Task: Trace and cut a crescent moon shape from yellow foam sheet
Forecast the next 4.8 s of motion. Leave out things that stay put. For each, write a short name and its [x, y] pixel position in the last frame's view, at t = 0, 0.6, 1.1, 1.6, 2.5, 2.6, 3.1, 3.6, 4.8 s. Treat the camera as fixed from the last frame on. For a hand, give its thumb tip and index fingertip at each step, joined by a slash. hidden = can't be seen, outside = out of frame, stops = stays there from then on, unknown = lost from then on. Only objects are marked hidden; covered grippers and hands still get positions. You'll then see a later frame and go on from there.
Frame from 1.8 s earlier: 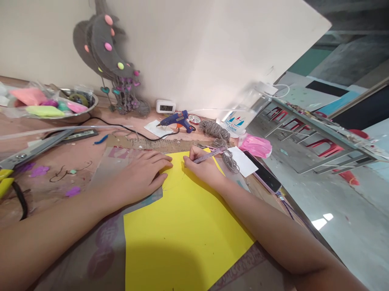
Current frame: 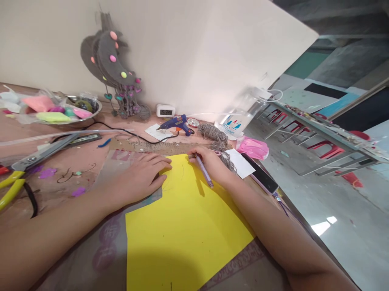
purple mechanical pencil: [204, 170] [194, 181] [199, 190] [199, 191] [211, 165] [223, 166] [193, 179] [202, 177] [197, 193]
small gray eraser: [191, 156] [181, 163] [183, 172] [181, 174] [192, 155] [190, 154] [173, 167] [185, 161] hidden
right hand: [190, 158]/[187, 156] [183, 167]/[179, 166] [184, 169]/[180, 168] [182, 172]/[179, 171] [197, 151]/[193, 150] [203, 148]/[196, 147] [178, 164]/[178, 163] [186, 161]/[182, 159] [187, 175]/[183, 176]

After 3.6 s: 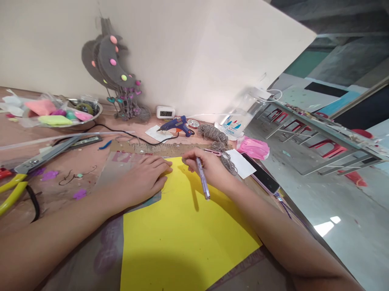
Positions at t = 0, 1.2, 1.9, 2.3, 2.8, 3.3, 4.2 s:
purple mechanical pencil: [202, 178] [197, 193] [211, 161] [202, 166] [213, 167] [208, 168] [208, 167]
small gray eraser: [185, 162] hidden hidden [195, 155] stops
left hand: [167, 176]/[171, 172] [165, 175]/[170, 175] [195, 195]/[194, 194] [164, 175]/[166, 169] stops
right hand: [186, 162]/[182, 160] [187, 176]/[183, 177] [197, 152]/[198, 151] [198, 151]/[198, 152] [187, 163]/[189, 164] [184, 171]/[194, 172] [186, 168]/[195, 170]

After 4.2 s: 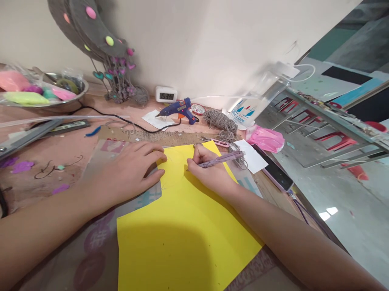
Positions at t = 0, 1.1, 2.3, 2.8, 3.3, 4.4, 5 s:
purple mechanical pencil: [216, 160] [215, 159] [213, 147] [213, 146] [214, 147] stops
right hand: [189, 161]/[200, 163] [190, 158]/[200, 161] [189, 147]/[198, 150] [189, 150]/[197, 151] [189, 150]/[198, 152] [191, 151]/[200, 154] [190, 153]/[199, 155]

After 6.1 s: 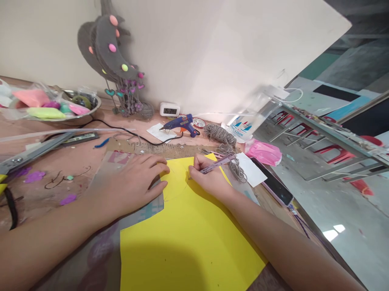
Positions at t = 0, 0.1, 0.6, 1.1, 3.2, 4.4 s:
yellow foam sheet: [187, 233] [187, 233] [187, 233] [187, 233] [253, 141] [205, 194]
purple mechanical pencil: [215, 165] [215, 165] [233, 158] [230, 161] [206, 181] hidden
left hand: [165, 180]/[168, 174] [165, 180]/[168, 174] [158, 166]/[162, 164] [163, 168]/[161, 160] [189, 174]/[203, 168] unknown
right hand: [191, 168]/[200, 171] [191, 168]/[200, 171] [205, 149]/[212, 157] [202, 146]/[203, 153] [275, 138]/[261, 136] [223, 157]/[222, 150]

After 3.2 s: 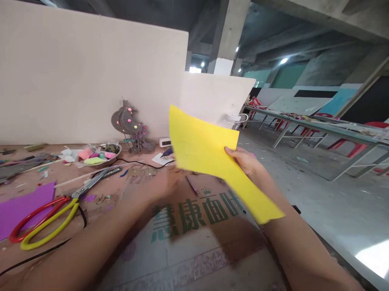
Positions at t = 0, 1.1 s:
yellow foam sheet: [210, 154] [195, 196]
right hand: [225, 149]/[221, 149] [203, 168]/[203, 164]

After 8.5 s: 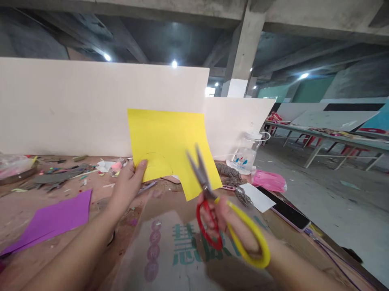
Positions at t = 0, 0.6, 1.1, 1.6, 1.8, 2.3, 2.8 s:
yellow foam sheet: [172, 148] [183, 149] [185, 148] [191, 152] [193, 154] [193, 153] [203, 162]
scissors with red and yellow handles: [207, 190] [199, 197] [199, 196] [199, 196] [202, 194] [202, 195] [206, 194]
left hand: [148, 159]/[148, 165] [157, 165]/[157, 170] [159, 165]/[157, 173] unknown
right hand: [221, 194]/[202, 205] [206, 201]/[195, 213] [202, 206]/[198, 213] [201, 205]/[197, 212] [207, 199]/[197, 208] [203, 204]/[200, 209] [212, 202]/[205, 209]

